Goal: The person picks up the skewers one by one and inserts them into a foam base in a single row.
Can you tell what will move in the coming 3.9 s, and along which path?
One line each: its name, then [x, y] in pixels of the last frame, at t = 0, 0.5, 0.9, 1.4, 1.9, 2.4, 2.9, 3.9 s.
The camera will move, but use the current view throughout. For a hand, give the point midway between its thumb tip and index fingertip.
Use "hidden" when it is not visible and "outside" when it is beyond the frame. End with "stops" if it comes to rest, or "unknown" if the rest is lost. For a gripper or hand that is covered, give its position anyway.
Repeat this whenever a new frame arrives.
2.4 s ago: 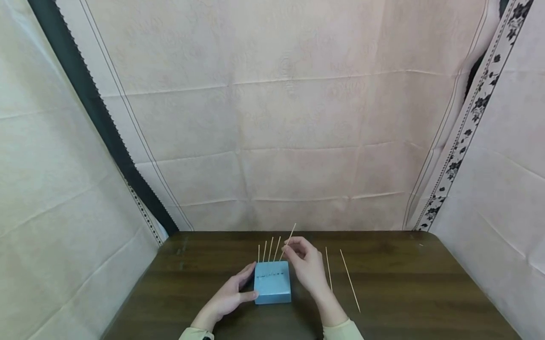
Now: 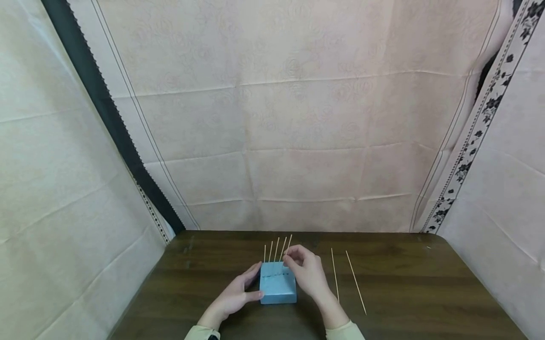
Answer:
right hand: [282, 256] [282, 258] [282, 258] [281, 260] [286, 260] [308, 263] [331, 272] [348, 272]

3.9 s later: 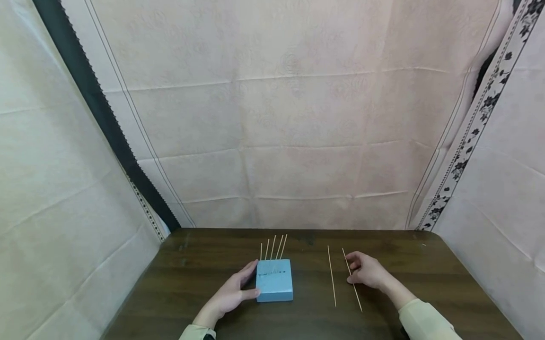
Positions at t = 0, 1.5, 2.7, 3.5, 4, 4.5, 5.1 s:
wooden skewer: [352, 279] [353, 280] [355, 278] [354, 277] [345, 271] [329, 267] [319, 257]
right hand: [345, 269] [348, 270] [350, 269] [348, 266] [342, 256] [328, 255] [321, 248]

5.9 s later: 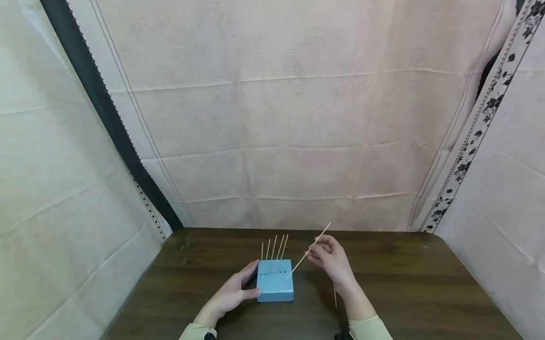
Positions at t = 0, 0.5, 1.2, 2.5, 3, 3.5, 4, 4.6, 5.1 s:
wooden skewer: [309, 250] [302, 247] [298, 246] [289, 253] stops
right hand: [311, 243] [304, 239] [297, 241] [286, 254] [283, 257] [284, 257] [287, 255] [292, 257] [315, 262]

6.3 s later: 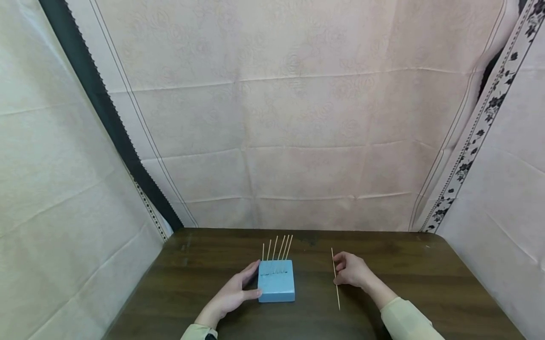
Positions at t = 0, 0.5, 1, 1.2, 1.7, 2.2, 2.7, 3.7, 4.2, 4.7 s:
wooden skewer: [336, 278] [336, 279] [335, 280] [336, 280] [338, 274] [333, 272] [319, 257] [291, 245] [296, 248] [295, 254]
right hand: [332, 271] [332, 273] [333, 273] [334, 273] [335, 269] [329, 264] [317, 245] [295, 244] [293, 248] [290, 253]

